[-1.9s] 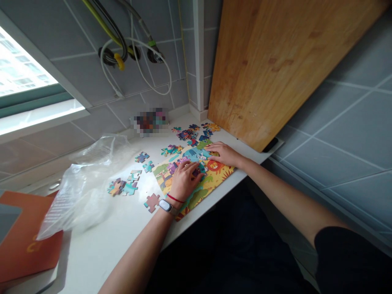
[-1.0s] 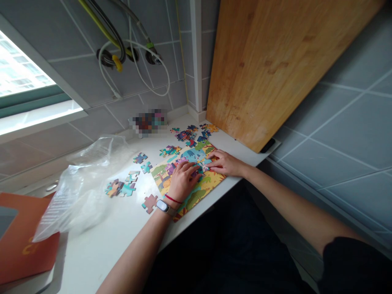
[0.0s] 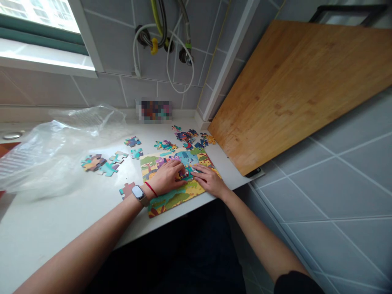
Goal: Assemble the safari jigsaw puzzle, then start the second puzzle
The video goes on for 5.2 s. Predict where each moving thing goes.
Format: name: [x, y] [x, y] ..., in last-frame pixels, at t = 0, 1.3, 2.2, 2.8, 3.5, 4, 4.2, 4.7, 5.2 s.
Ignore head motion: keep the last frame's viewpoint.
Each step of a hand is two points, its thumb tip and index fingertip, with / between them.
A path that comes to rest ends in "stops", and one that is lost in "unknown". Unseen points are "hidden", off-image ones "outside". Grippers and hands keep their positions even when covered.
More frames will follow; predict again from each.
left hand: [186, 181]/[184, 175] [187, 188]/[188, 181] [192, 190]/[191, 186] [189, 189]/[188, 179] [182, 176]/[185, 170] [183, 175]/[186, 163] [183, 174]/[186, 166] [182, 175]/[184, 170] [182, 175]/[184, 170]
right hand: [195, 178]/[189, 174] [198, 175]/[190, 170] [200, 175]/[191, 170] [204, 173]/[196, 162] [201, 175]/[192, 170] [202, 175]/[192, 172] [204, 173]/[196, 163] [208, 171]/[199, 164] [208, 171]/[199, 164]

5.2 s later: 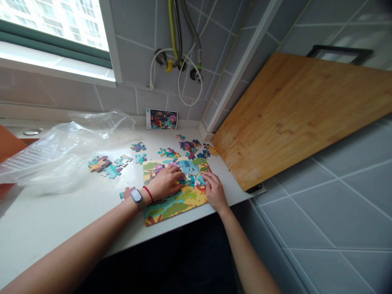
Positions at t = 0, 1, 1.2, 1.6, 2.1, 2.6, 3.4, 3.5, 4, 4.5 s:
teal and purple puzzle piece: [191, 180] [196, 187] stops
left hand: [182, 184]/[185, 179] [193, 195]/[195, 187] [194, 198]/[196, 189] [191, 196]/[194, 182] [189, 190]/[193, 184] [189, 189]/[194, 185] [189, 188]/[193, 183] [188, 188]/[192, 187] [187, 189]/[190, 191] [189, 187]/[191, 185]
right hand: [208, 183]/[200, 175] [204, 183]/[199, 178] [198, 194]/[197, 183] [200, 199]/[198, 192] [202, 199]/[198, 192] [201, 199]/[196, 191] [206, 185]/[202, 182] [206, 185]/[202, 183] [206, 186]/[201, 185] [211, 192]/[205, 190]

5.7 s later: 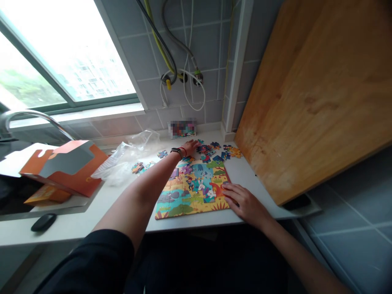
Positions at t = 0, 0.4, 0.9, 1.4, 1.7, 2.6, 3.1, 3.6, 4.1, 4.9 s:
white and teal rabbit puzzle piece: [151, 166] [151, 166] [151, 166] [151, 166] [150, 163] [208, 196] [212, 201] [215, 192] stops
right hand: [227, 197]/[221, 192] [227, 197]/[221, 193] [226, 198]/[221, 193] [226, 197]/[220, 194] [227, 197]/[220, 194] [227, 196]/[223, 185] [227, 187]/[226, 186] [222, 189]/[220, 188] [219, 197]/[215, 193] [220, 198]/[217, 196]

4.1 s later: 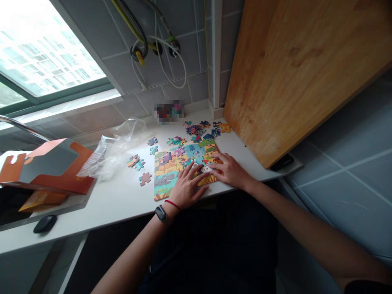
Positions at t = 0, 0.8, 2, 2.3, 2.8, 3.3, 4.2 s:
left hand: [206, 187]/[210, 173] [207, 187]/[211, 174] [203, 183]/[205, 174] [203, 183]/[205, 175] [181, 176]/[184, 169] [134, 165]/[133, 160] [137, 165]/[132, 155]

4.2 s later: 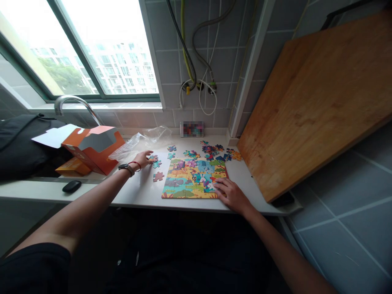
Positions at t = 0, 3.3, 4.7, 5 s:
orange and teal puzzle piece: [151, 158] [178, 163] [191, 160] [193, 169]
left hand: [156, 163]/[153, 154] [176, 156]/[179, 154] [182, 175]/[187, 175] [182, 176]/[187, 176]
right hand: [216, 190]/[213, 187] [190, 162]/[182, 155] [191, 152]/[190, 154] [191, 160]/[188, 162]

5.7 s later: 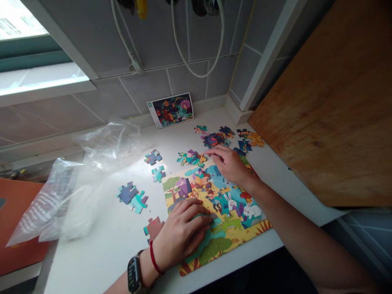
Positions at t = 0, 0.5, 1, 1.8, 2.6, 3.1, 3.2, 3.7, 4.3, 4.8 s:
orange and teal puzzle piece: [200, 177] [200, 177] [200, 177] [200, 177] [200, 181] [195, 184] stops
dark blue and red puzzle piece: hidden hidden hidden [199, 167] [199, 167] [199, 167] [199, 167] [216, 157] [200, 166] [222, 141]
left hand: [205, 226]/[214, 221] [207, 227]/[213, 223] [208, 227]/[214, 223] [206, 228]/[213, 224] [206, 228]/[215, 223] [206, 229]/[215, 224] [206, 229]/[214, 225] [206, 229]/[212, 226] [202, 225]/[208, 222] [201, 221]/[207, 217]
right hand: [213, 154]/[202, 155] [204, 164]/[200, 155] [203, 164]/[199, 153] [204, 159]/[202, 157] [196, 193]/[193, 182] [215, 151]/[216, 141] [215, 150]/[216, 138] [220, 145]/[225, 129] [207, 158]/[215, 158] [222, 145]/[219, 138]

